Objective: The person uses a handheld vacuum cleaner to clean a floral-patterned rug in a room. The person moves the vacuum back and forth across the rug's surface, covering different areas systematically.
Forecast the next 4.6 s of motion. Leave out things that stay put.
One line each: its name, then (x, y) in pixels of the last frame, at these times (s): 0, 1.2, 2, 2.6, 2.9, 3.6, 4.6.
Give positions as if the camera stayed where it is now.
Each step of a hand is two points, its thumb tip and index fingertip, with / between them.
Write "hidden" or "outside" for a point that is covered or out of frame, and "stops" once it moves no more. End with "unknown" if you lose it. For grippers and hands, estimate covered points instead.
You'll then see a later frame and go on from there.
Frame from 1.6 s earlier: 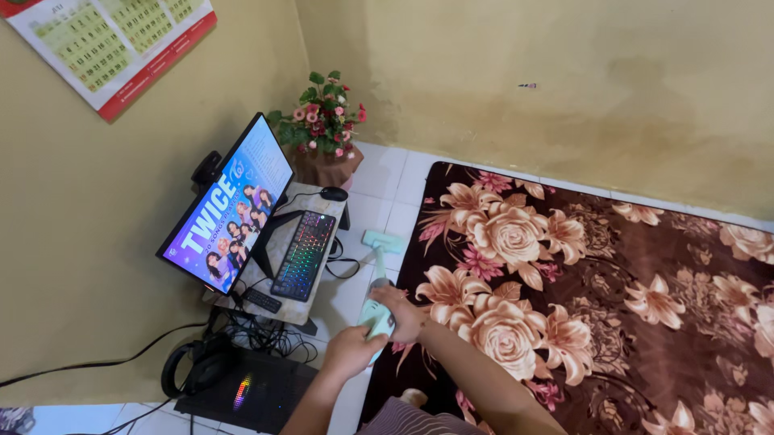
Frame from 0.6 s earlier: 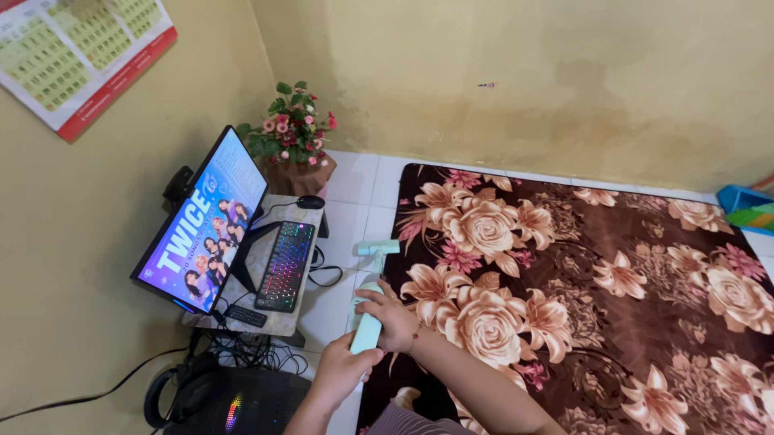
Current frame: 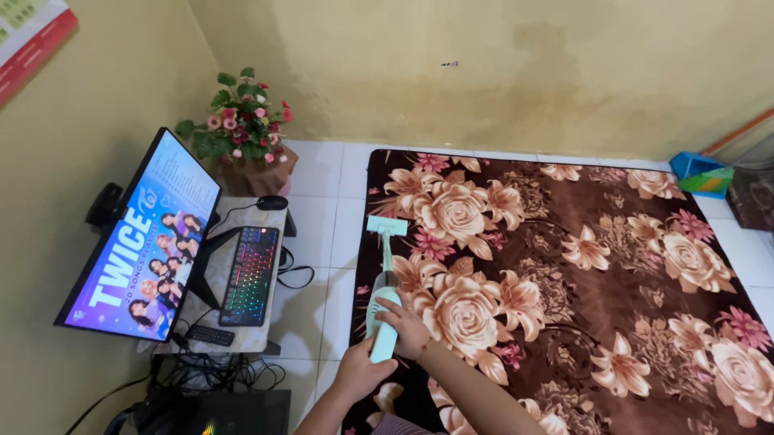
mint green handheld vacuum cleaner: (386, 283) (418, 241) (415, 334) (462, 293) (470, 316) (467, 396) (492, 302)
left hand: (392, 363)/(386, 336) (437, 305)/(434, 299) (408, 425)/(402, 406) (477, 368)/(465, 359) (500, 404)/(509, 391) outside (515, 386)/(501, 356)
right hand: (383, 336)/(377, 318) (417, 294)/(409, 273) (404, 394)/(387, 370) (451, 346)/(440, 320) (463, 370)/(450, 338) outside/(443, 421) (494, 353)/(482, 324)

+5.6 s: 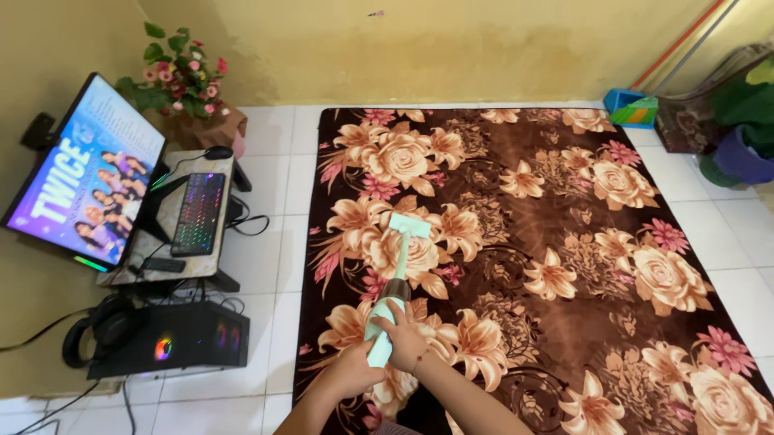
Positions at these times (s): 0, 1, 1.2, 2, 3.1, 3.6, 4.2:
mint green handheld vacuum cleaner: (397, 291) (429, 256) (420, 302) (450, 321) (496, 329) (500, 328) (541, 257)
left hand: (380, 372)/(383, 357) (432, 331)/(427, 309) (396, 387)/(395, 367) (438, 412)/(437, 394) (476, 420)/(481, 390) (497, 412)/(495, 396) (552, 324)/(547, 304)
right hand: (384, 346)/(371, 321) (425, 307)/(416, 285) (399, 355)/(395, 333) (436, 383)/(429, 366) (468, 387)/(479, 344) (473, 377)/(478, 344) (537, 302)/(529, 275)

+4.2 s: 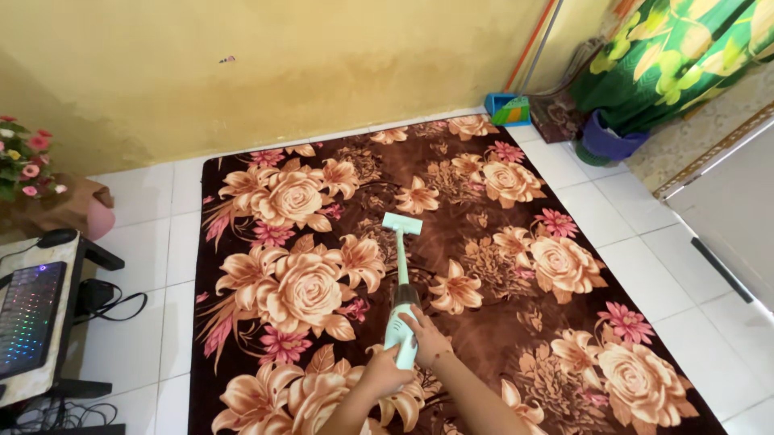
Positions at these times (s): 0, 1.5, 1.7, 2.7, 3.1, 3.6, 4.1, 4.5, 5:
mint green handheld vacuum cleaner: (405, 296) (394, 247) (408, 233) (387, 305) (399, 279) (410, 245) (361, 314) (356, 318) (357, 247)
left hand: (412, 374)/(412, 349) (384, 307)/(388, 294) (409, 290)/(407, 280) (385, 387)/(374, 367) (413, 352)/(403, 336) (427, 308)/(415, 288) (362, 396)/(354, 380) (363, 402)/(364, 390) (367, 305)/(361, 292)
right hand: (414, 343)/(401, 315) (384, 298)/(383, 265) (404, 285)/(401, 253) (378, 364)/(376, 324) (398, 332)/(387, 301) (426, 298)/(408, 270) (358, 376)/(352, 332) (356, 380)/(348, 340) (361, 299)/(354, 269)

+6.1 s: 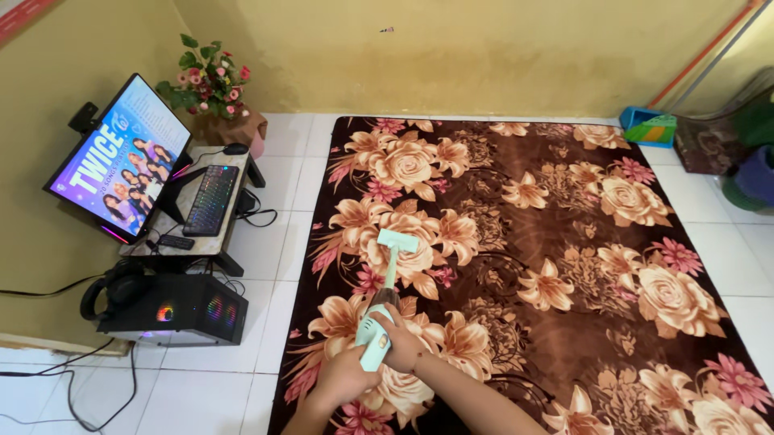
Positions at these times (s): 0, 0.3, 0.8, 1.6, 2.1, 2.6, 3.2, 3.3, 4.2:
mint green handheld vacuum cleaner: (386, 298) (389, 286) (392, 257) (305, 328) (328, 281) (340, 253) (263, 309) (262, 313) (321, 233)
left hand: (374, 379)/(371, 362) (384, 365)/(385, 340) (390, 324)/(385, 308) (278, 415)/(280, 394) (310, 354)/(313, 336) (328, 320)/(330, 299) (243, 383)/(242, 370) (242, 389)/(240, 373) (322, 292)/(317, 271)
right hand: (372, 355)/(373, 314) (386, 342)/(381, 307) (387, 308)/(387, 272) (293, 389)/(301, 337) (322, 334)/(322, 300) (339, 302)/(337, 270) (260, 366)/(260, 324) (261, 367)/(258, 328) (327, 282)/(323, 253)

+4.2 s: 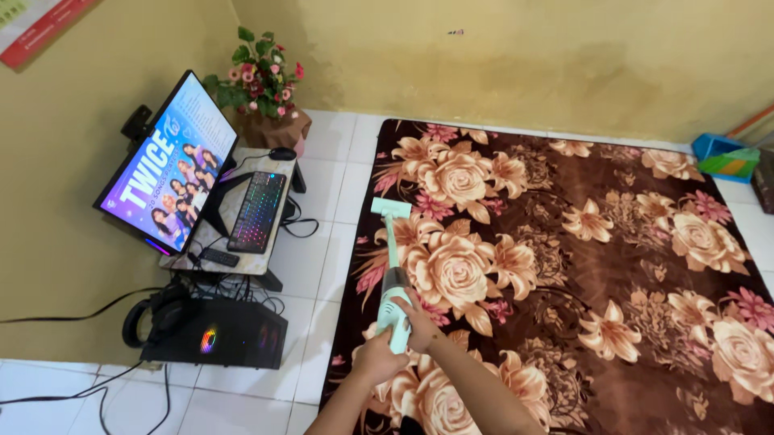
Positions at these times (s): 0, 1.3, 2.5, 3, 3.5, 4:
mint green handheld vacuum cleaner: (395, 279) outside outside outside outside outside
left hand: (405, 358)/(394, 328) outside outside outside outside outside
right hand: (396, 333)/(392, 299) outside outside outside outside outside

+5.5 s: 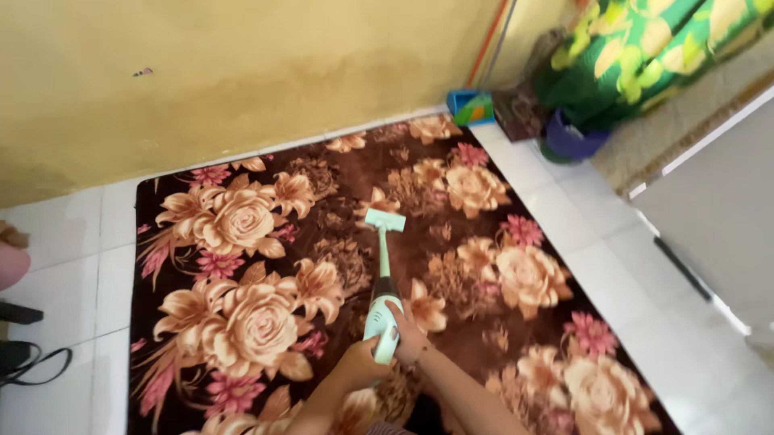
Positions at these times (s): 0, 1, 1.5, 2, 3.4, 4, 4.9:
mint green handheld vacuum cleaner: (386, 288) (454, 364) (456, 399) (500, 342) outside (610, 356) outside
left hand: (390, 373)/(393, 347) outside/(458, 431) outside (527, 421)/(508, 402) outside outside/(644, 430) outside
right hand: (389, 347)/(389, 302) (451, 420)/(453, 366) outside/(442, 408) (494, 398)/(491, 350) outside (603, 408)/(595, 360) outside

